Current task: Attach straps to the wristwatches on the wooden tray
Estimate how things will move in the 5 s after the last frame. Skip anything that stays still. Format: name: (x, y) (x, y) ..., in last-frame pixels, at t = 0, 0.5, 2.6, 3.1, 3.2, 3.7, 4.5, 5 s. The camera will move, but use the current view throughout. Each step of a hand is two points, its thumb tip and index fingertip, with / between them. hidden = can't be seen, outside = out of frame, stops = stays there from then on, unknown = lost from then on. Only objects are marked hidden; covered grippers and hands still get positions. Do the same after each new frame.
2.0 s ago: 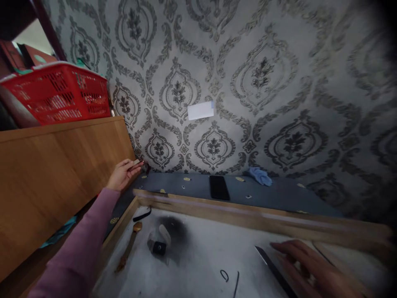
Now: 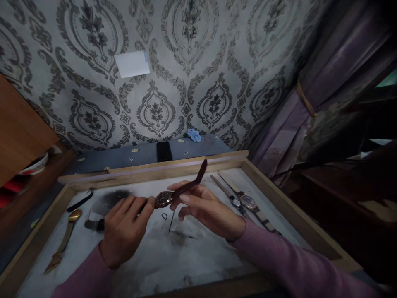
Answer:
wristwatch with dark brown leather strap: (164, 199) (166, 201) (163, 207) (162, 208) (163, 205) (167, 198) (166, 201) (156, 195)
left hand: (148, 205)/(157, 203) (166, 214)/(166, 213) (142, 211)/(145, 211) unknown
right hand: (179, 197)/(170, 190) (177, 193)/(173, 190) (177, 191)/(171, 199) (180, 192)/(166, 198) (181, 190)/(167, 196) (185, 182)/(175, 193) (184, 180)/(174, 193) (181, 233)/(183, 233)

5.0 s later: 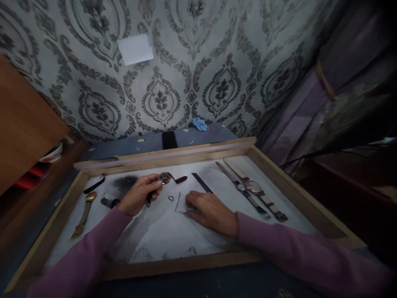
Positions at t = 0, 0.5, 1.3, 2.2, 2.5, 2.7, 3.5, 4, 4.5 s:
wristwatch with dark brown leather strap: (164, 178) (169, 188) (165, 185) (167, 184) (167, 183) (169, 184) (175, 188) (173, 188) (173, 191)
thin metal spring bar tool: (183, 213) (183, 213) (183, 213) (188, 212) (188, 206) (188, 192) (182, 175) (187, 175) (187, 181)
left hand: (167, 181)/(167, 183) (169, 191)/(168, 193) (167, 190)/(164, 189) (167, 191)/(167, 191) (167, 190)/(168, 190) (170, 192)/(171, 190) (173, 195)/(175, 198) stops
right hand: (189, 213)/(191, 212) (191, 210)/(190, 214) (205, 187)/(207, 187) (192, 211)/(194, 207) (193, 207)/(194, 210) (189, 193)/(190, 195) (181, 177)/(182, 183) (187, 176)/(188, 183) (189, 182)/(191, 189)

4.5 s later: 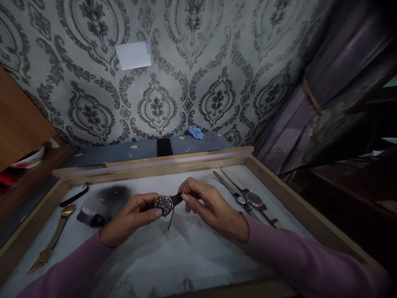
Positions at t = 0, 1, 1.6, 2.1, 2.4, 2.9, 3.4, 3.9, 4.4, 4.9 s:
wristwatch with dark brown leather strap: (164, 205) (166, 207) (165, 207) (163, 209) (166, 211) (165, 210) (166, 209) (166, 211) (166, 214) (166, 216)
thin metal spring bar tool: (181, 193) (177, 198) (176, 199) (175, 201) (175, 203) (177, 203) (179, 204) (179, 205) (177, 208) (177, 211)
left hand: (166, 210)/(168, 214) (166, 212)/(169, 214) (166, 214)/(170, 214) (166, 216)/(166, 216) (168, 218)/(163, 224) (167, 214)/(162, 221) (168, 212)/(165, 220) (167, 212)/(166, 220) (167, 216)/(167, 223) (167, 216)/(164, 225)
right hand: (183, 195)/(185, 203) (181, 200)/(179, 203) (180, 200)/(178, 204) (180, 203)/(176, 207) (181, 203)/(175, 208) (186, 204)/(175, 205) (184, 203)/(178, 209) (185, 205)/(178, 211) (182, 209)/(175, 214) (183, 212)/(176, 218)

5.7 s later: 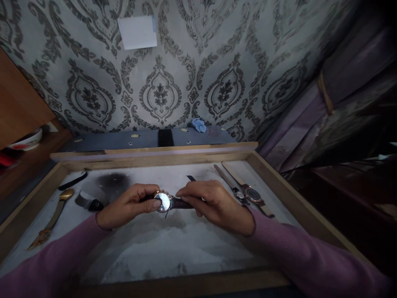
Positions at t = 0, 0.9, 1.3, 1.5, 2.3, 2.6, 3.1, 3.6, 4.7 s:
right hand: (182, 197)/(176, 200) (181, 197)/(175, 203) (181, 198)/(177, 206) (182, 197)/(176, 205) (181, 199)/(178, 211) (181, 201)/(178, 212) (182, 202)/(170, 207) (182, 201)/(169, 206) (179, 203)/(176, 217)

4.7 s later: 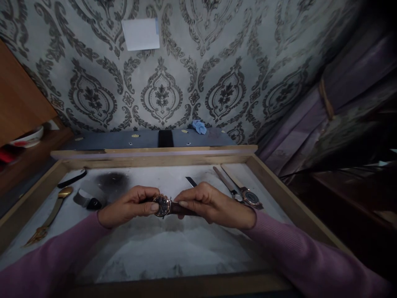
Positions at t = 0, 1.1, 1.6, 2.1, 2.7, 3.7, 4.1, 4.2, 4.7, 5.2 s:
wristwatch with dark brown leather strap: (163, 206) (164, 215) (163, 216) (163, 214) (163, 220) (162, 213) (159, 206) (160, 207) (165, 202) (165, 206)
thin metal spring bar tool: (176, 203) (175, 210) (173, 210) (175, 208) (174, 214) (172, 209) (172, 202) (178, 204) (175, 198) (175, 205)
left hand: (161, 206)/(160, 214) (167, 215)/(166, 224) (166, 215)/(164, 224) (167, 213)/(160, 222) (169, 216)/(160, 225) (167, 210)/(159, 220) (163, 201)/(156, 212) (163, 200)/(157, 211) (167, 209)/(168, 204) (168, 207)/(161, 221)
right hand: (177, 203)/(174, 217) (177, 210)/(182, 225) (182, 214)/(183, 227) (177, 209)/(180, 222) (186, 215)/(184, 230) (179, 210)/(180, 224) (173, 205)/(170, 212) (170, 215)/(169, 211) (175, 205)/(170, 205) (176, 209)/(185, 223)

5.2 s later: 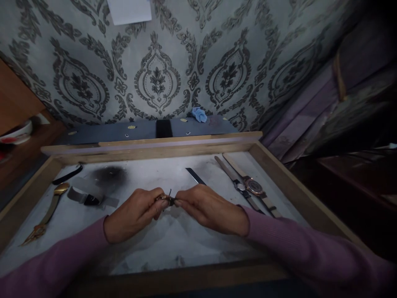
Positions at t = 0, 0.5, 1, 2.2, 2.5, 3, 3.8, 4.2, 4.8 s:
left hand: (167, 201)/(160, 216) (168, 194)/(167, 211) (171, 202)/(164, 214) (168, 196)/(162, 208) stops
right hand: (176, 203)/(185, 216) (172, 201)/(186, 214) (185, 179)/(178, 176) (176, 196)/(177, 206) (176, 197)/(175, 206) (176, 197)/(176, 208) (177, 196)/(176, 208) (177, 195)/(174, 205) (175, 197)/(177, 207)

